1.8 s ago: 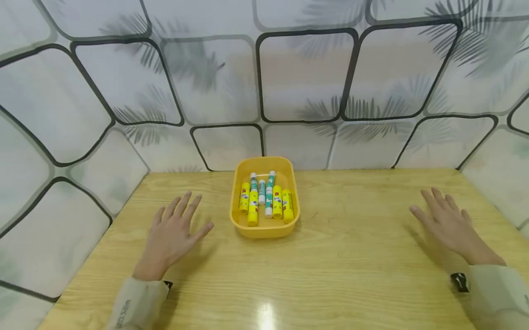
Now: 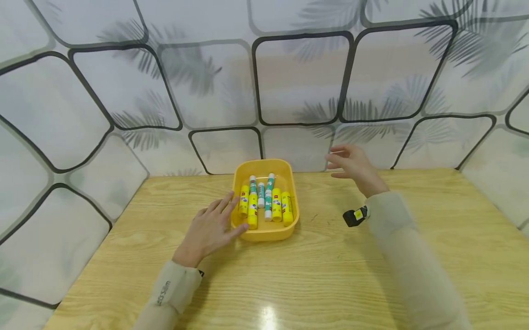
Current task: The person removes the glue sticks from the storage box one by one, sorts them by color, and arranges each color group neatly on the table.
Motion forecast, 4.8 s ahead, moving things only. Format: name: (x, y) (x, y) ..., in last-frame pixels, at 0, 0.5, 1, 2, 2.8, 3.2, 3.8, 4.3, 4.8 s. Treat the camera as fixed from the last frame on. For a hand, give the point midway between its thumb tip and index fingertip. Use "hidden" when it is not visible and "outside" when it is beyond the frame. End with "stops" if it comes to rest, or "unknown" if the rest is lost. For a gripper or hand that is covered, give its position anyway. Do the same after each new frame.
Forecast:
yellow glue stick: (252, 212) (252, 212) (252, 212) (252, 212) (252, 212) (250, 210) (247, 206) (248, 204) (263, 190)
right hand: (327, 152) (301, 154) (275, 165) (256, 181) (249, 192) (252, 194) (248, 197) (247, 195) (264, 183)

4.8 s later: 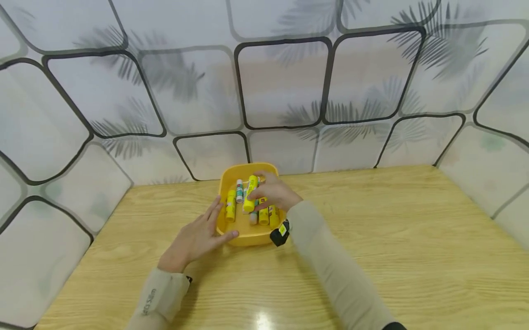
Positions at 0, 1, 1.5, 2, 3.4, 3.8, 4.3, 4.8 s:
yellow glue stick: (250, 193) (274, 183) (286, 181) (297, 184) (313, 199) (317, 198) stops
right hand: (251, 186) (274, 174) (285, 173) (296, 176) (310, 191) stops

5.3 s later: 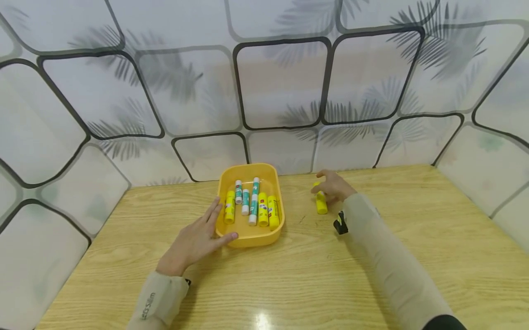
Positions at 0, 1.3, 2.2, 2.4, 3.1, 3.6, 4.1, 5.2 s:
right hand: (314, 183) (313, 152) (265, 169) (260, 171) (244, 179) (243, 184) (240, 186) (235, 198)

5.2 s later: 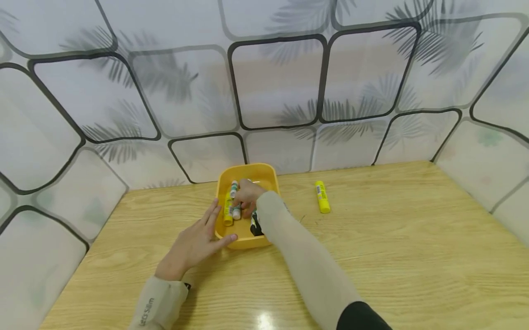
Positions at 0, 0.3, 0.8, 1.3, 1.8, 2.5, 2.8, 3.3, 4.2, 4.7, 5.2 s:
teal and white glue stick: (236, 207) (236, 207) (243, 196) (250, 190) (260, 192) (271, 196) (280, 197) (295, 200) (317, 214) (329, 225) (335, 232)
right hand: (233, 199) (233, 199) (240, 190) (247, 184) (255, 186) (267, 189) (277, 190) (291, 193) (313, 206) (322, 218) (327, 225)

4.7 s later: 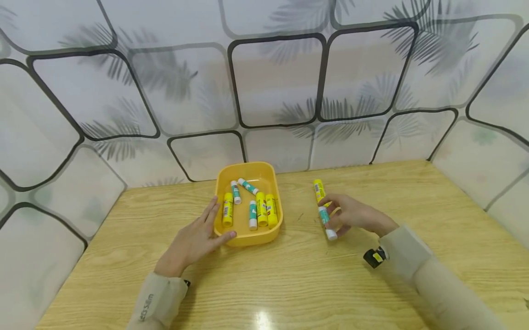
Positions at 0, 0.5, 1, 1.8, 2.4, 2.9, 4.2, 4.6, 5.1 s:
right hand: (321, 216) (325, 223) (325, 226) (328, 207) (306, 174) (284, 171) (245, 171) (240, 172) (237, 176)

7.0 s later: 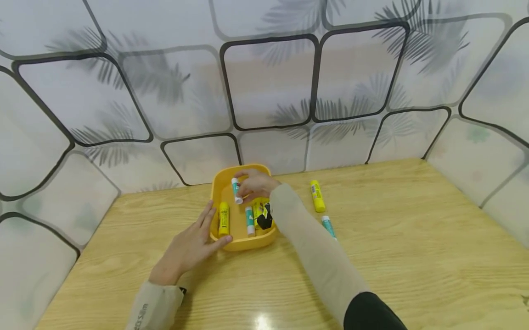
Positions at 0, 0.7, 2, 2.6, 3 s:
teal and white glue stick: (236, 191) (253, 179) (287, 180) (306, 188) (318, 192)
right hand: (235, 185) (251, 174) (284, 175) (303, 182) (315, 188)

